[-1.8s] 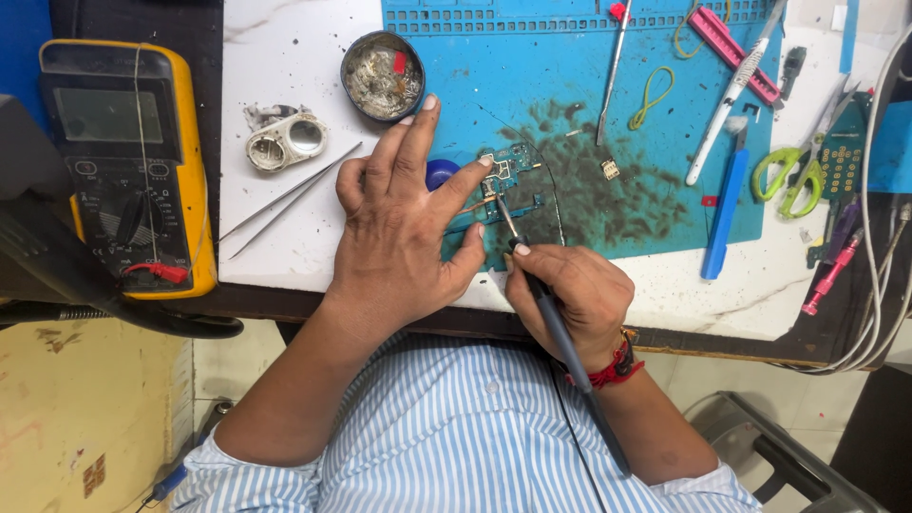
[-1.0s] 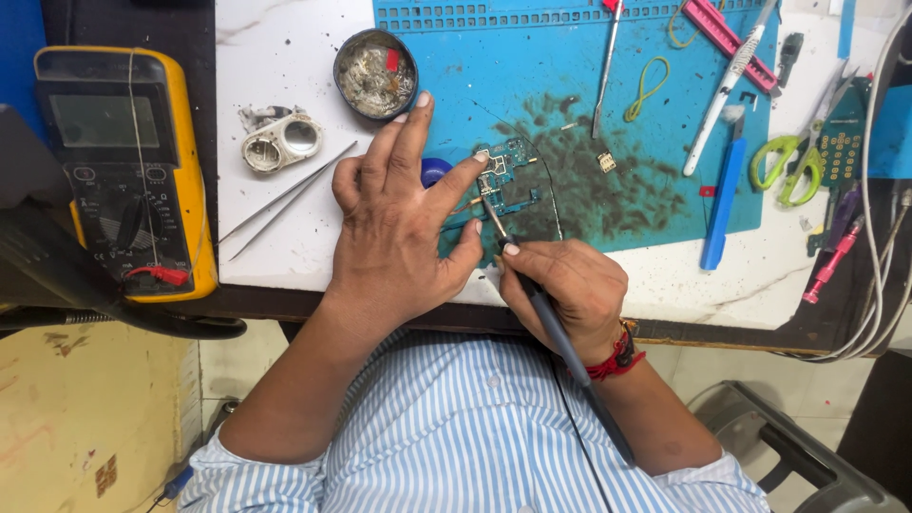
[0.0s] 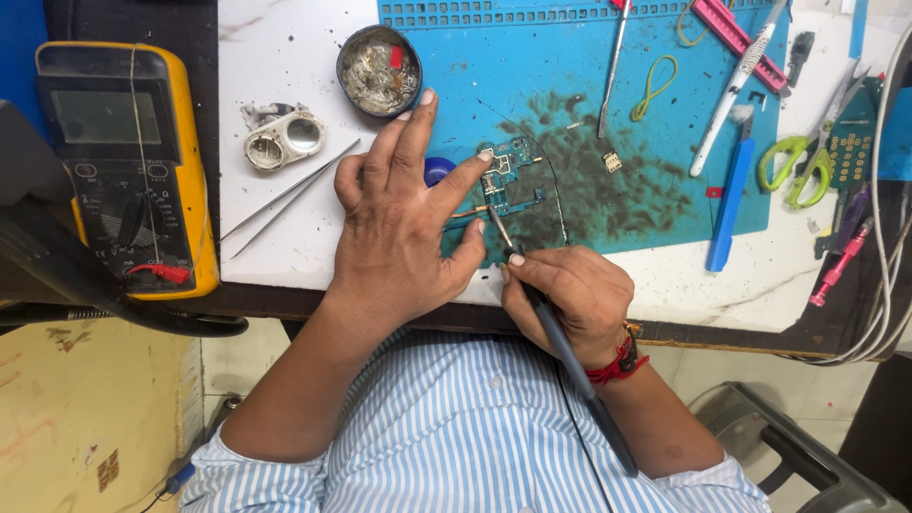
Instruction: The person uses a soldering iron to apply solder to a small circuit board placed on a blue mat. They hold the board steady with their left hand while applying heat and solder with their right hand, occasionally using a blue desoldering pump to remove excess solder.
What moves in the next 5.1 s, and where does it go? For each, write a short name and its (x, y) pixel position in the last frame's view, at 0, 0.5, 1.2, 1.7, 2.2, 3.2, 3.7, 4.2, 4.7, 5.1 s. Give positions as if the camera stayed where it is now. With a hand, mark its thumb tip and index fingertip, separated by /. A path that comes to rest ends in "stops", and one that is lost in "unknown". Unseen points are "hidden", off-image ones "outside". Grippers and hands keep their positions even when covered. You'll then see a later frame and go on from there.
dark grey soldering iron: (547, 318) (548, 315) (552, 316) (552, 314) (552, 314) (546, 317) (567, 314) (572, 309) (571, 311) (572, 318)
round blue desoldering wick spool: (436, 175) (437, 177) (439, 175) (440, 176) (440, 175) (435, 179) (441, 192) (436, 185) (440, 155) (485, 17)
left hand: (477, 231)/(481, 165) (477, 231)/(480, 167) (477, 230)/(480, 164) (477, 230)/(481, 164) (477, 230)/(481, 164) (468, 234)/(480, 165) (459, 222)/(454, 148) (454, 208)/(448, 155) (462, 173)/(449, 124) (495, 43)/outside
right hand: (510, 271)/(519, 261) (512, 270)/(522, 261) (517, 267)/(528, 260) (516, 264)/(532, 261) (516, 266)/(530, 262) (507, 272)/(517, 265) (526, 272)/(539, 263) stops

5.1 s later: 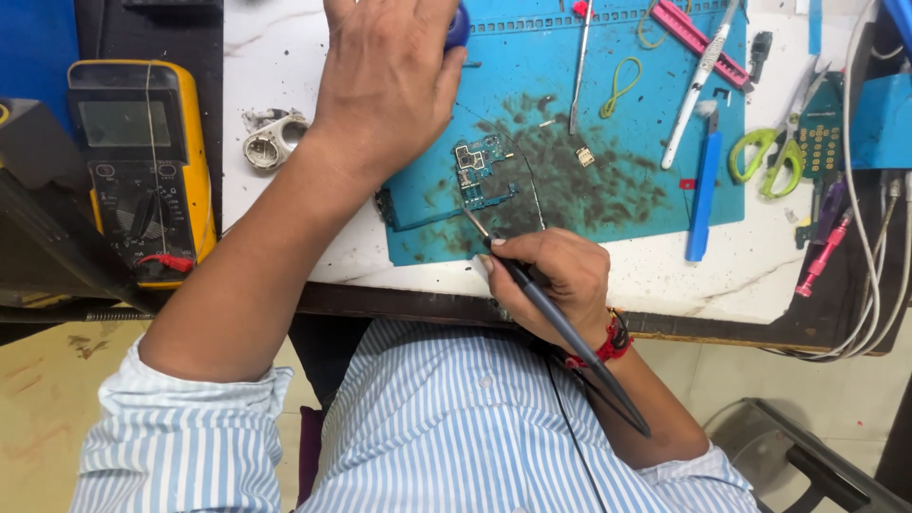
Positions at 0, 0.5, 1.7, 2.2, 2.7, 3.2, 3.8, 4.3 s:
dark grey soldering iron: (542, 301) (557, 278) (571, 277) (560, 269) (549, 266) stops
small blue-green circuit board: (477, 171) (477, 171) (448, 172) (455, 181) (461, 190) stops
left hand: (456, 49)/outside (416, 244)/(406, 190) (430, 198)/(427, 122) (446, 197)/(433, 138) (455, 195)/(440, 139) stops
right hand: (490, 258)/(502, 246) (513, 240)/(527, 226) (530, 233)/(543, 218) (520, 234)/(533, 220) (510, 237)/(525, 226) stops

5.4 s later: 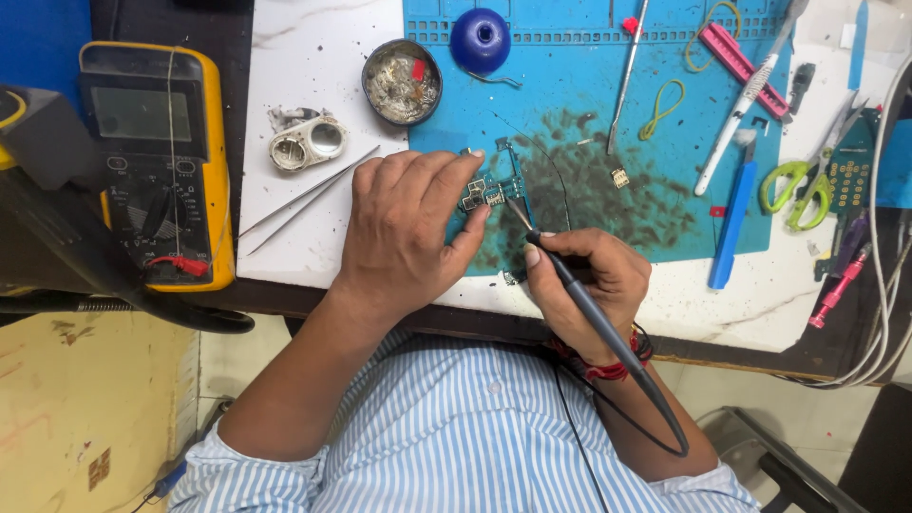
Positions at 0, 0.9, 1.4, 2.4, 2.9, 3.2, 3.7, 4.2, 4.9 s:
left hand: (482, 213)/(474, 153) (481, 209)/(471, 153) (481, 207)/(471, 151) (481, 208)/(471, 153) (398, 79)/(362, 28) unknown

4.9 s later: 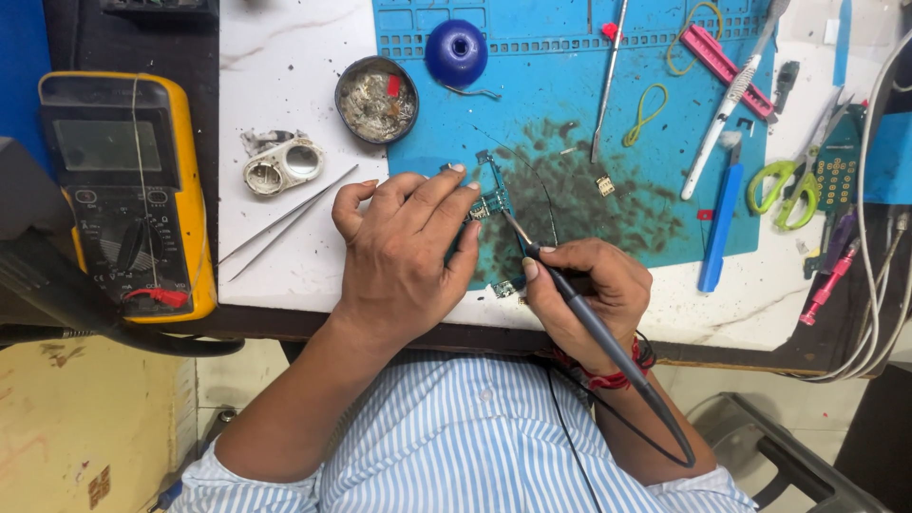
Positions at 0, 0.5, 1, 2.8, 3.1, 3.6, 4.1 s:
dark grey soldering iron: (576, 304) (574, 304) (571, 300) (566, 296) (567, 295) (596, 292) (626, 303)
right hand: (533, 260)/(545, 253) (531, 261)/(547, 254) (527, 261)/(542, 251) (524, 256)/(538, 244) (522, 256)/(536, 244) (554, 252)/(569, 238) (594, 255)/(606, 249)

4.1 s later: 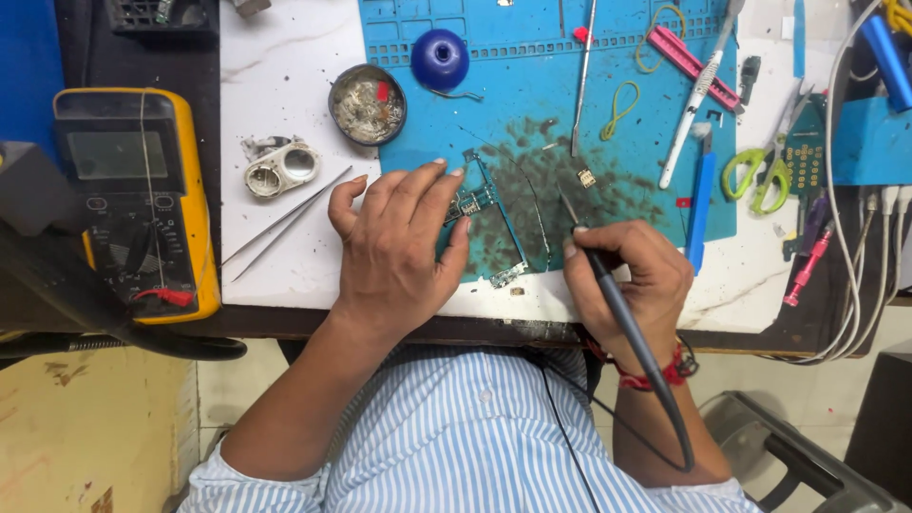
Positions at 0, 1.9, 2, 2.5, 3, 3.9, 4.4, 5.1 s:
dark grey soldering iron: (607, 286) (557, 275) (557, 274) (550, 279) stops
right hand: (575, 244)/(586, 237) (514, 236)/(527, 224) (515, 236)/(528, 223) (509, 242)/(521, 231) stops

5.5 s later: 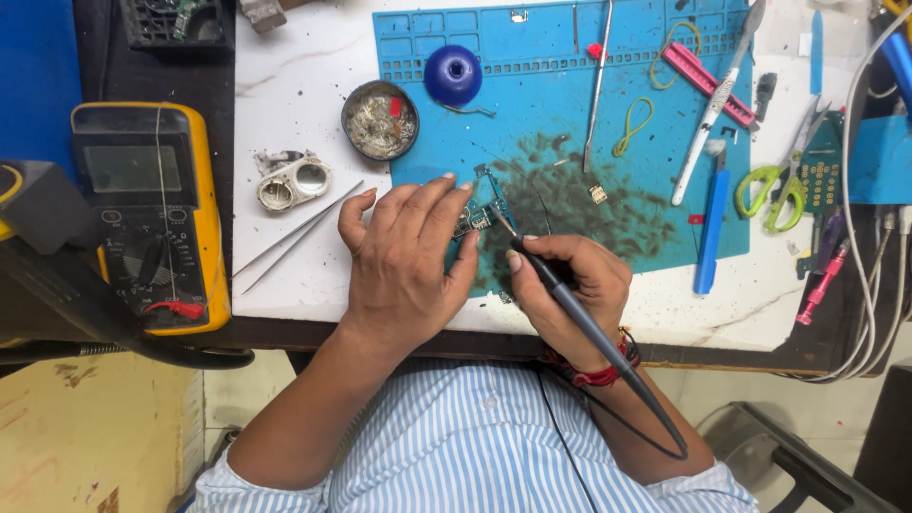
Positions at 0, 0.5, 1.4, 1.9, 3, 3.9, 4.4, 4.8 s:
dark grey soldering iron: (560, 294) (576, 293) (568, 294) (585, 306) (568, 299) stops
right hand: (517, 254)/(530, 240) (530, 257)/(545, 242) (523, 262)/(532, 252) (538, 273)/(553, 256) (523, 269)/(534, 256) stops

